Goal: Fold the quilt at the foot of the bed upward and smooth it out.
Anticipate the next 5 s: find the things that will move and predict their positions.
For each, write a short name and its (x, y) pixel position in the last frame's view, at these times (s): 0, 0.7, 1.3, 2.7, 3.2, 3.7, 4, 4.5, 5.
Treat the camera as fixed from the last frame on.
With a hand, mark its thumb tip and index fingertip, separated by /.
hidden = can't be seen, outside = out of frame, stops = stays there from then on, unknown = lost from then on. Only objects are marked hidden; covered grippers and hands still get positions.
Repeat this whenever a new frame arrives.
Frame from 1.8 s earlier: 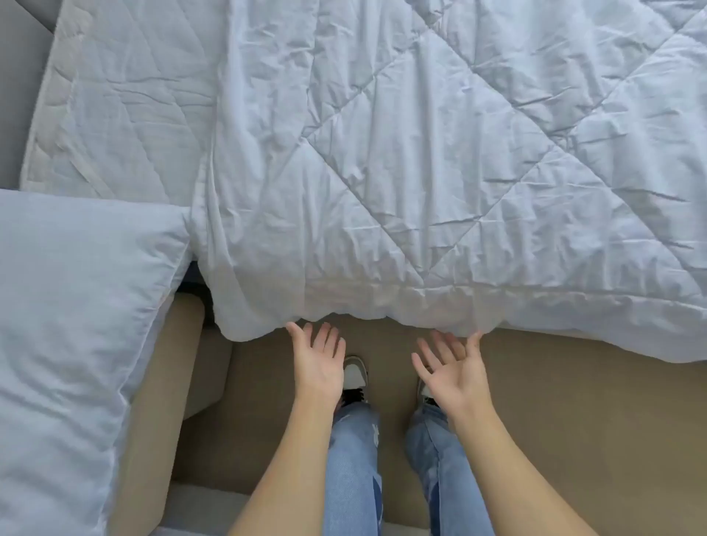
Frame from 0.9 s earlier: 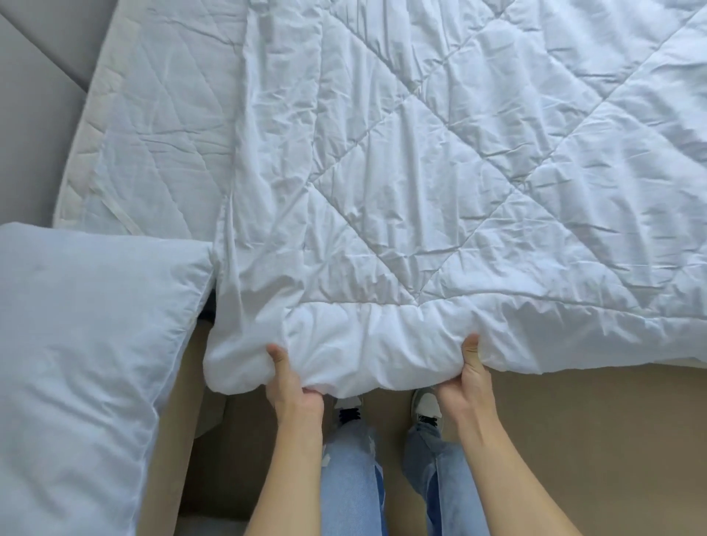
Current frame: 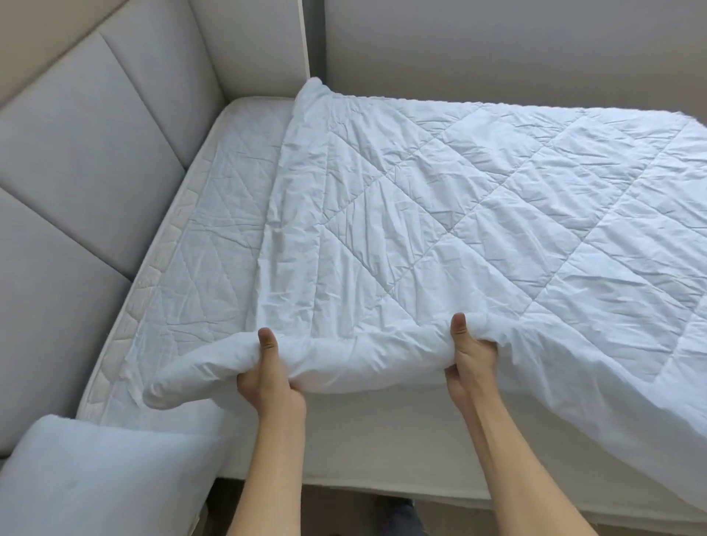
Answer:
white quilt: (497, 243) (440, 184) (407, 186) (508, 234) stops
left hand: (270, 326)/(263, 338) (290, 178)/(287, 202) (310, 158)/(302, 177) (356, 194)/(340, 173) (378, 147)/(351, 98) (601, 211)/(563, 124) outside outside outside
right hand: (451, 315)/(445, 315) (413, 164)/(414, 179) (399, 160)/(402, 173) (375, 195)/(387, 181) (409, 143)/(439, 108) (665, 228)/outside outside outside outside

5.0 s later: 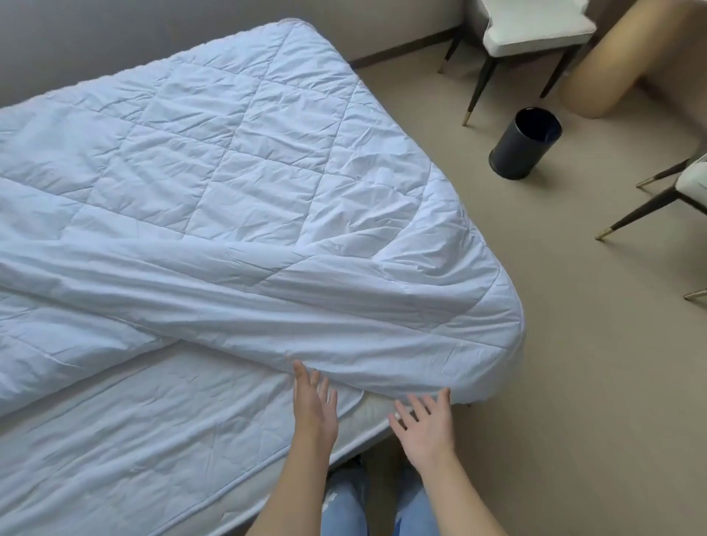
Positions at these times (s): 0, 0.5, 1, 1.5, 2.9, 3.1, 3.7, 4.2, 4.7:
white quilt: (221, 221) (276, 242) (275, 207) (239, 156) (256, 130) (264, 123) (221, 152) (188, 186) (149, 225)
left hand: (299, 361)/(306, 367) (337, 353)/(347, 362) (338, 295)/(343, 309) (325, 192)/(327, 209) (303, 125)/(288, 119) (304, 132)/(289, 117) (245, 129)/(222, 115) (211, 173)/(186, 166) (229, 169)/(196, 158)
right hand: (442, 386)/(421, 395) (430, 378)/(400, 398) (495, 332)/(471, 320) (540, 162)/(504, 167) (317, 125)/(316, 107) (319, 131)/(319, 110) (320, 122)/(322, 106) (280, 160)/(278, 149) (276, 148)/(277, 125)

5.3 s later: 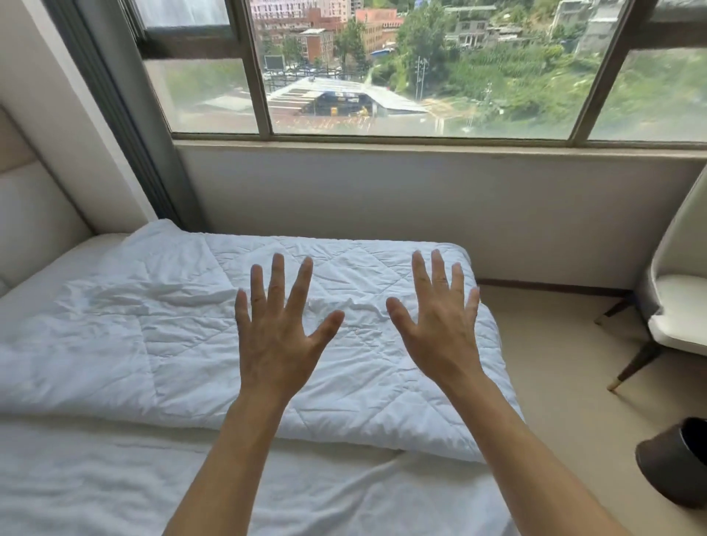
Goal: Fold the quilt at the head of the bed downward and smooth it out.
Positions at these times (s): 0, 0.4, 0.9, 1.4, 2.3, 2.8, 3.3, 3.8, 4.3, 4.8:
left hand: (337, 309)/(302, 257) (283, 469)/(193, 330) outside outside (606, 143)/(582, 124) (491, 129)/(469, 123) (409, 139)/(391, 139) (383, 160)/(376, 167) (409, 183)/(418, 198) (420, 196)/(438, 206)
right hand: (390, 296)/(415, 251) (457, 407)/(519, 274) outside outside (649, 137)/(646, 123) (517, 121)/(512, 108) (411, 131)/(397, 124) (370, 149)/(349, 152) (386, 176)/(369, 186) (396, 199)/(386, 210)

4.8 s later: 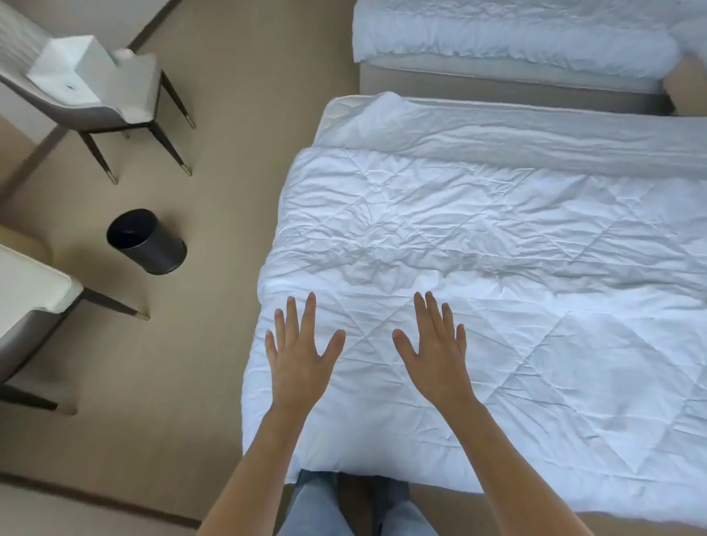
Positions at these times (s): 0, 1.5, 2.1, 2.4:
white quilt: (497, 309) (497, 309) (497, 309) (405, 317)
left hand: (340, 331)/(310, 295) (328, 278)/(312, 260) (295, 412)/(278, 424) (278, 422)/(295, 426)
right hand: (397, 330)/(420, 294) (374, 283)/(392, 270) (345, 400)/(362, 385) (392, 426)/(383, 432)

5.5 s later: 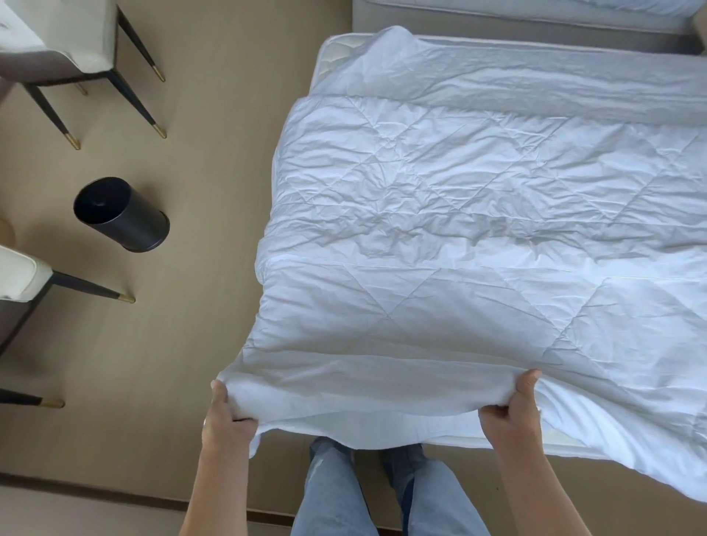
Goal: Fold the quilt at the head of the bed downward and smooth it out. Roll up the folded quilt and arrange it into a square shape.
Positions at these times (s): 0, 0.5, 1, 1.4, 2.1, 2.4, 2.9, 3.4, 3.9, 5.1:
white quilt: hidden (500, 264) (488, 222) (459, 212) (411, 226) (427, 226) (542, 206) (542, 206) (542, 206) (607, 239)

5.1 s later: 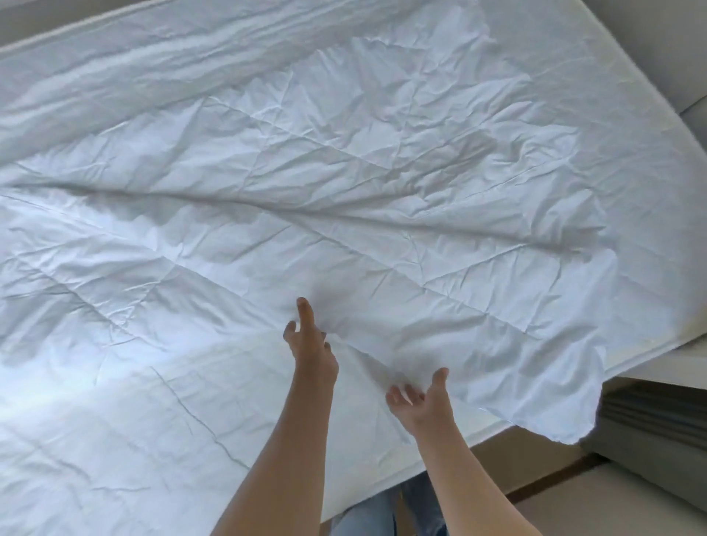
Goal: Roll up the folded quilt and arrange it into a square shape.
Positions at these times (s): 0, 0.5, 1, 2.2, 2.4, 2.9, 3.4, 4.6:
white quilt: (309, 221) (313, 195) (291, 203) (339, 204) (337, 211) (268, 250) (226, 265) (217, 260)
left hand: (303, 296)/(302, 316) (329, 230)/(330, 233) (287, 193)/(303, 194) (304, 54)/(288, 54) (288, 89)/(269, 77) (195, 142)/(174, 127) (123, 157)/(123, 155) (100, 136)/(79, 139)
right hand: (439, 362)/(413, 378) (532, 297)/(529, 308) (601, 174)/(604, 192) (397, 7)/outside (401, 52)/(398, 39) (278, 106)/(273, 92) (240, 107)/(237, 91) (257, 103)/(259, 93)

